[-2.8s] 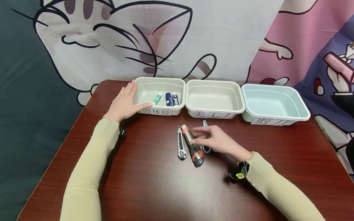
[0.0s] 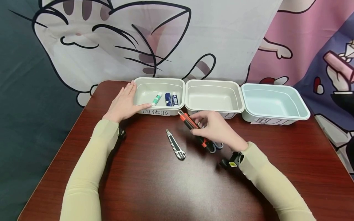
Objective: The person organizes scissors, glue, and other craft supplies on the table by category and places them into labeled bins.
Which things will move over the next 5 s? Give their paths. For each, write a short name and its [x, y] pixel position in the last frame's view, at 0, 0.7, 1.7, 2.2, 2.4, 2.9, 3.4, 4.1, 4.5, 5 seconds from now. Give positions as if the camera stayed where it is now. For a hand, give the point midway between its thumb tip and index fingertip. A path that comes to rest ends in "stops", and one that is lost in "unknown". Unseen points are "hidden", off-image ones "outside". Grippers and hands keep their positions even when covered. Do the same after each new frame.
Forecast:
red and black utility knife: [197, 131] [208, 106] [223, 76] [221, 78] [219, 85] [214, 98] [213, 102] [212, 105] stops
right hand: [190, 126] [206, 99] [222, 69] [219, 72] [216, 80] [210, 96] [210, 100] [208, 93] [209, 83] [205, 88]

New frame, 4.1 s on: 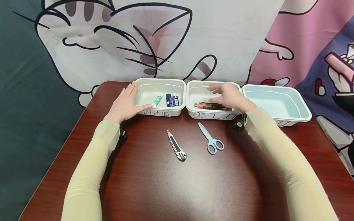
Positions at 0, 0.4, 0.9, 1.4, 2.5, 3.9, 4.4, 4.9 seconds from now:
right hand: [209, 94] [210, 84] [206, 89] [198, 102] [176, 134] [173, 146] [174, 148] [178, 146]

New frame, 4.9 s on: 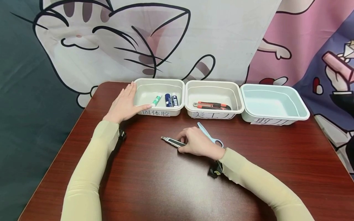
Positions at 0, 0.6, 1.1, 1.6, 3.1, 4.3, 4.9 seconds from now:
silver and black utility knife: [176, 144] [183, 135] [192, 129] [203, 127] [218, 91] [211, 96] [211, 100]
right hand: [178, 146] [186, 139] [195, 132] [205, 131] [219, 93] [212, 97] [213, 95]

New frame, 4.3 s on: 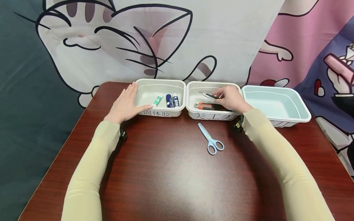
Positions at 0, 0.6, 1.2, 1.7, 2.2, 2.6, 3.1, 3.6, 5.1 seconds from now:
right hand: [214, 98] [214, 96] [218, 85] [219, 89] [215, 101] [214, 113] [212, 128] [211, 138] [219, 139]

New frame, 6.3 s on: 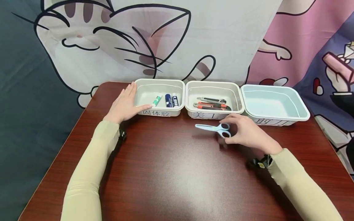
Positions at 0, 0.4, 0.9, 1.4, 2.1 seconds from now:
light blue scissors: [215, 129] [228, 114] [251, 98] [270, 88] [270, 99]
right hand: [222, 132] [235, 118] [258, 103] [276, 93] [277, 101]

